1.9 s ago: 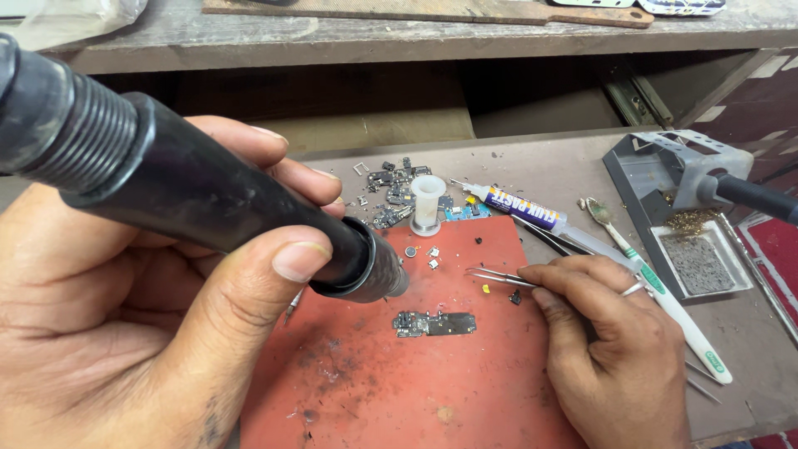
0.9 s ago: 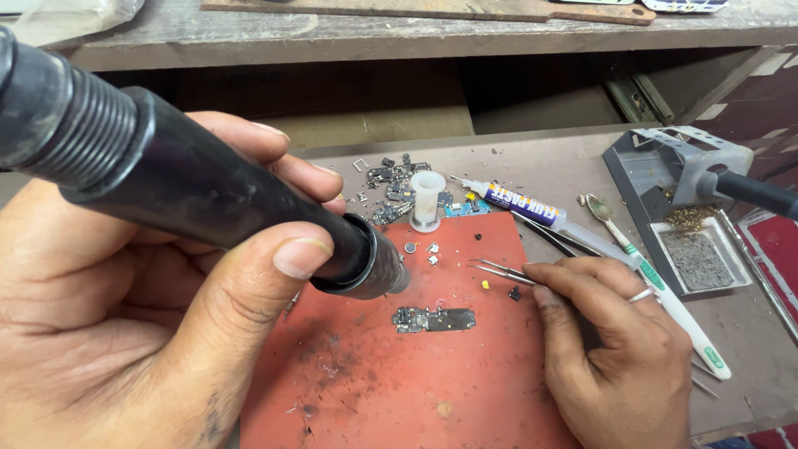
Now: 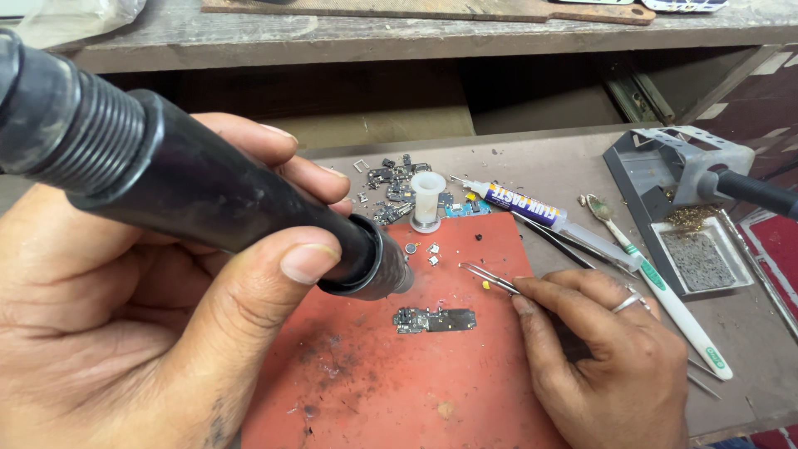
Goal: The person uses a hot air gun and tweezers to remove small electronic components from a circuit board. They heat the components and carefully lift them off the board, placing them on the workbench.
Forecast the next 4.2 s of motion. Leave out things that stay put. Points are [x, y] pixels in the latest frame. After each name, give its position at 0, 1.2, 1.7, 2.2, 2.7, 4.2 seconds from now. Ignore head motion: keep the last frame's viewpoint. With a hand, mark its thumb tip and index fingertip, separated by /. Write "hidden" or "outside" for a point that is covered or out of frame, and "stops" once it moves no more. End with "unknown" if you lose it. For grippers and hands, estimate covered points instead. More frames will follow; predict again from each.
curved metal tweezers: [509, 287] [514, 285] [492, 315] [468, 323] stops
right hand: [524, 300]/[529, 278] [528, 295]/[531, 274] [511, 324]/[508, 309] [489, 335]/[484, 318] [489, 339]/[482, 319] [483, 341]/[484, 319]

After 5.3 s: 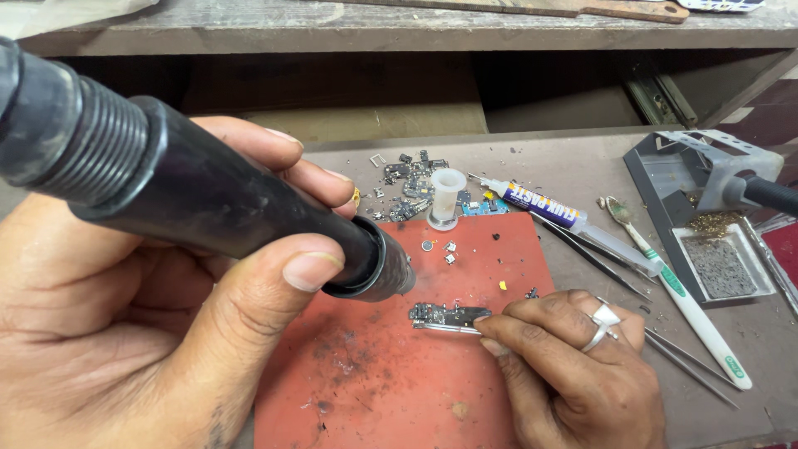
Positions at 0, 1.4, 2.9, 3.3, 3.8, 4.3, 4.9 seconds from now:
black hot air gun: [213, 190] [214, 206] [209, 206] [209, 206] [206, 206] stops
left hand: [318, 235]/[271, 150] [323, 248]/[271, 156] [319, 252]/[273, 159] [318, 250]/[273, 157] [318, 247]/[272, 154] stops

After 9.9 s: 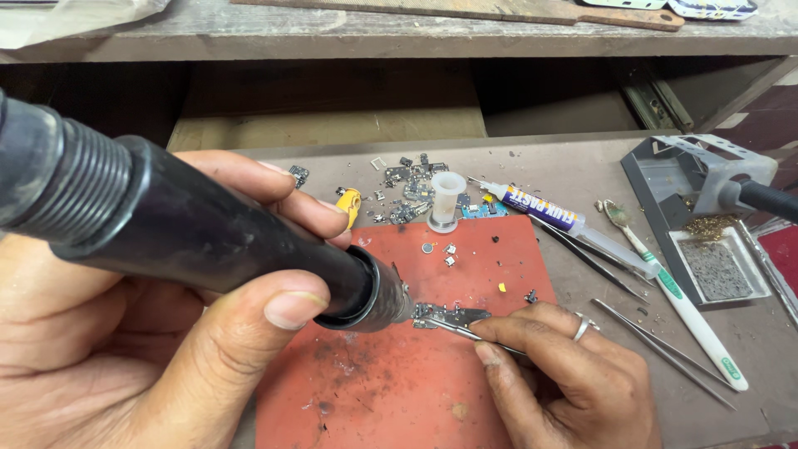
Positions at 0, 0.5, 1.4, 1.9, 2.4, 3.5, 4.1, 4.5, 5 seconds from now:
left hand: [311, 271]/[268, 182] [311, 271]/[268, 183] [307, 272]/[263, 184] stops

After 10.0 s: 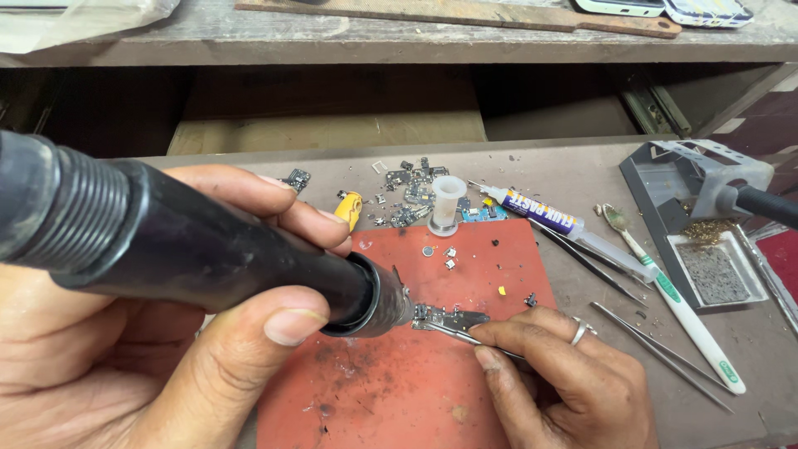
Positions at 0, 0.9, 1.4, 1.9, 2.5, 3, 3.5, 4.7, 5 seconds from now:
black hot air gun: [201, 244] [199, 247] [197, 249] [200, 249] [202, 251] [197, 254] [197, 254] [222, 246] [221, 245]
curved metal tweezers: [475, 342] [477, 341] [476, 340] [475, 341] [475, 342] [477, 341] [474, 340] [489, 340] [496, 348]
right hand: [488, 355]/[486, 331] [490, 352]/[488, 328] [488, 351]/[487, 329] [488, 352]/[486, 329] [489, 352]/[487, 331] [490, 352]/[488, 331] [487, 351]/[485, 330] [500, 353]/[502, 331] [507, 354]/[509, 333]

